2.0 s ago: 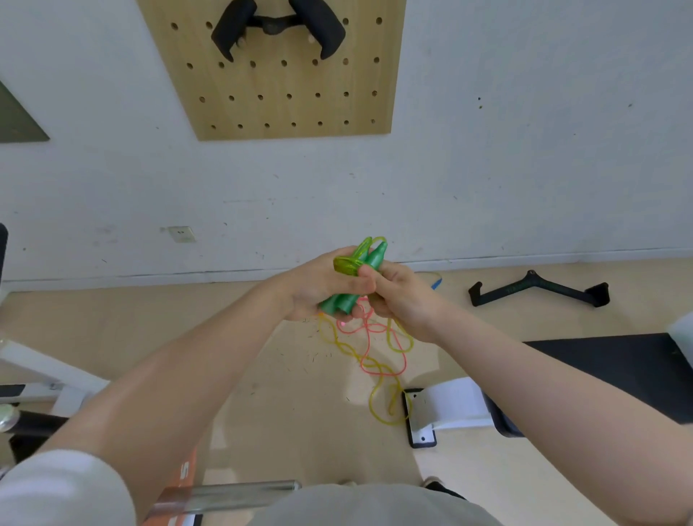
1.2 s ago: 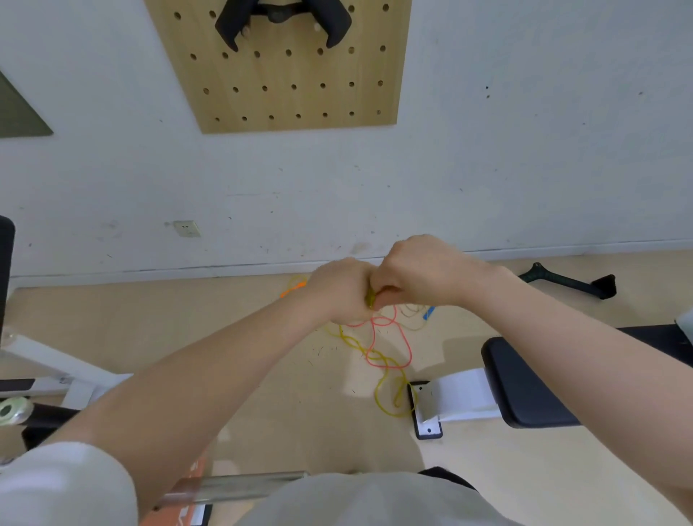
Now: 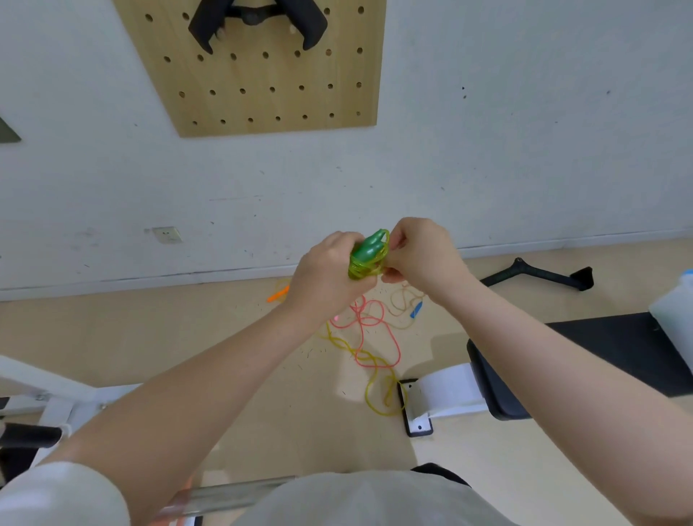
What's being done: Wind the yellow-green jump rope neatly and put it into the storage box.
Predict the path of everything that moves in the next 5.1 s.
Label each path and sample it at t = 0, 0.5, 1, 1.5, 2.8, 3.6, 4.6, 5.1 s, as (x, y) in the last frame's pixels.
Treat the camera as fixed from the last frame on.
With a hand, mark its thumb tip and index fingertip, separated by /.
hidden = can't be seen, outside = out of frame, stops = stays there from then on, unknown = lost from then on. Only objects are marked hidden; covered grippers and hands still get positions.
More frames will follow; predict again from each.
yellow-green jump rope with green handles: (368, 257) (370, 250) (380, 260) (379, 267) (376, 245) (390, 250) (391, 236) (381, 258)
left hand: (367, 270)/(363, 241) (374, 266)/(359, 236) (383, 264)/(381, 258) (380, 262)/(381, 267) (376, 252)/(371, 234) (390, 256)/(394, 247) (395, 248)/(381, 224) (366, 257)/(372, 240)
right hand: (391, 255)/(390, 256) (378, 247)/(372, 251) (392, 261)/(391, 255) (389, 264)/(391, 274) (387, 246)/(382, 249) (402, 251)/(395, 252) (411, 237)/(408, 224) (388, 264)/(374, 265)

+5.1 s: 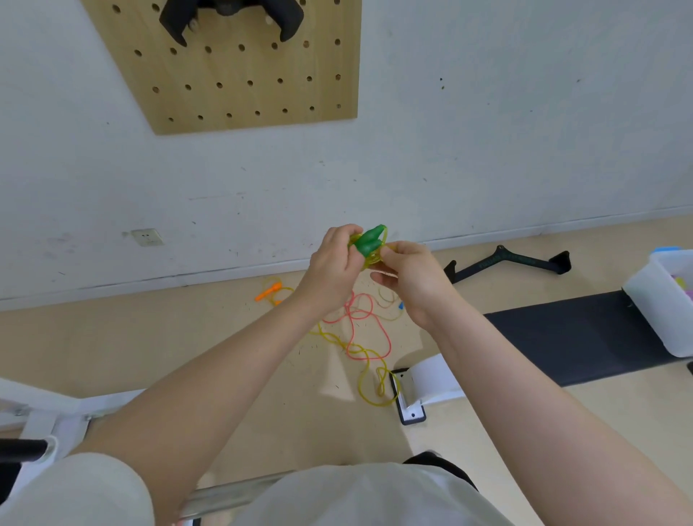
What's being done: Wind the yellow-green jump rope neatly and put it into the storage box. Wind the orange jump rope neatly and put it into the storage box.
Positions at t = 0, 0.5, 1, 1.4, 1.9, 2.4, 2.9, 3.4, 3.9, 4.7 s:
yellow-green jump rope with green handles: (370, 245) (361, 270) (354, 231) (354, 232) (346, 253) (326, 236) (328, 250) (419, 257) (598, 231) (671, 286)
left hand: (356, 245)/(360, 229) (367, 262)/(375, 254) (364, 234)/(348, 232) (365, 238)/(344, 225) (350, 231)/(351, 237) (331, 231)/(327, 238) (333, 227)/(340, 236) (441, 241)/(436, 244) (597, 206)/(613, 220) (668, 260)/(657, 264)
right hand: (378, 251)/(365, 253) (373, 244)/(366, 245) (369, 232)/(366, 235) (368, 237)/(366, 242) (374, 242)/(376, 244) (350, 256)/(353, 272) (372, 254)/(382, 269) (411, 258)/(402, 259) (598, 227)/(589, 214) (679, 290)/(677, 286)

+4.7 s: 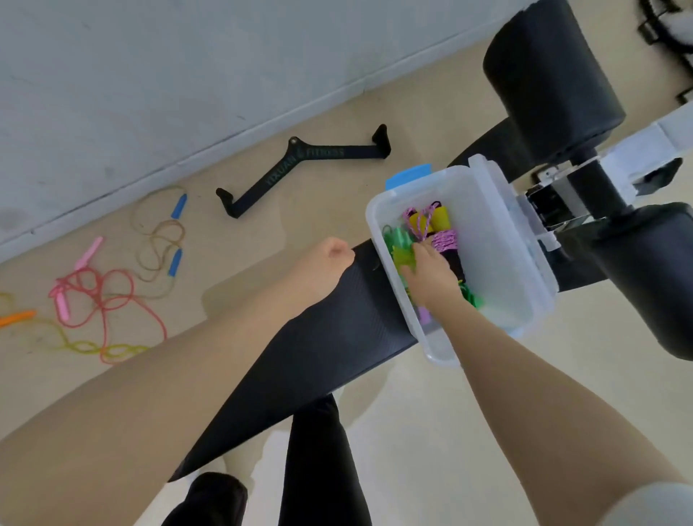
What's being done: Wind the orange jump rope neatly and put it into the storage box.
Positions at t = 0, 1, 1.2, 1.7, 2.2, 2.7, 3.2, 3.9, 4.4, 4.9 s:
orange-handled jump rope with yellow cord: (70, 343) (70, 343) (70, 343) (70, 343) (70, 343) (45, 301) outside outside outside outside
left hand: (350, 247)/(351, 244) outside outside outside outside outside outside unknown
right hand: (404, 264)/(416, 245) outside outside outside outside (12, 321)/(13, 314) outside unknown

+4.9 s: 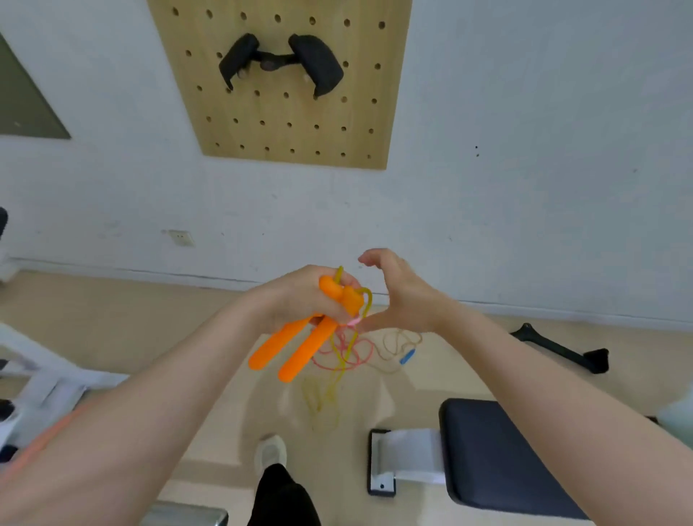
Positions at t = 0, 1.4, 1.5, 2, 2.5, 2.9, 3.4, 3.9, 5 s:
orange-handled jump rope with yellow cord: (321, 329) (368, 311) (365, 319) (383, 325) (361, 276) (373, 387) (376, 267) (383, 373) (382, 357)
left hand: (352, 326)/(365, 302) (353, 338)/(379, 279) (347, 333)/(377, 283) (339, 318)/(362, 292) (351, 330)/(359, 313) (343, 379)/(350, 375) (366, 310)/(364, 302) (357, 381)/(356, 374) (368, 376)/(381, 342)
right hand: (354, 328)/(356, 267) (388, 341)/(388, 323) (388, 349)/(386, 335) (386, 332)/(416, 325) (364, 331)/(372, 362) (409, 329)/(418, 331) (381, 303)/(395, 333) (417, 297)/(450, 308) (411, 308)/(441, 323)

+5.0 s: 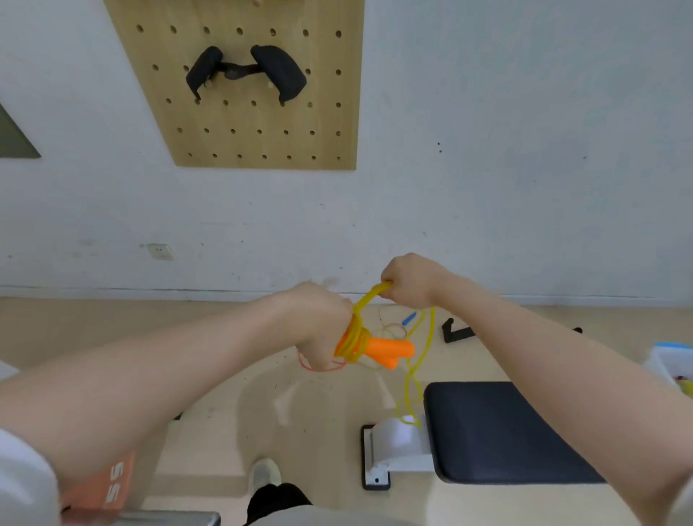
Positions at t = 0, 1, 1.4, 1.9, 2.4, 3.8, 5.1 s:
orange-handled jump rope with yellow cord: (357, 341) (359, 318) (368, 346) (336, 268) (351, 289) (384, 290) (366, 272)
left hand: (335, 347)/(347, 318) (329, 348)/(371, 327) (344, 336)/(373, 308) (322, 299)/(316, 297) (321, 326)/(325, 303) (356, 331)/(355, 311) (386, 262)/(376, 259)
right hand: (373, 284)/(399, 293) (367, 347)/(379, 358) (383, 301)/(392, 299) (352, 278)/(348, 299) (351, 326)/(375, 335) (366, 339)/(382, 350) (353, 278)/(368, 273)

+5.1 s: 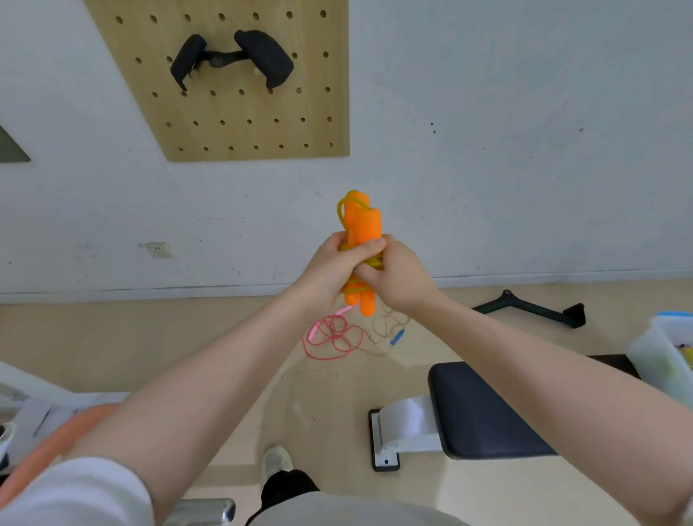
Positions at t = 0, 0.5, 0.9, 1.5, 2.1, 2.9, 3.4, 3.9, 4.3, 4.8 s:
orange-handled jump rope with yellow cord: (363, 254) (364, 267) (364, 266) (372, 275) (376, 259) (376, 280) (365, 248) (356, 243) (364, 214) (445, 244)
left hand: (382, 242)/(372, 240) (384, 262)/(381, 246) (379, 277)/(381, 243) (392, 292)/(379, 259) (386, 285)/(361, 227) (384, 302)/(388, 251) (356, 269)/(343, 253) (371, 239)/(358, 244) (374, 208)/(382, 208) (471, 223)/(466, 238)
right hand: (350, 260)/(365, 255) (358, 280)/(355, 259) (388, 297)/(371, 259) (404, 234)/(390, 222) (399, 244)/(399, 244) (407, 262)/(397, 267) (361, 269)/(383, 277) (372, 245)/(391, 265) (388, 224)/(384, 221) (456, 263)/(440, 256)

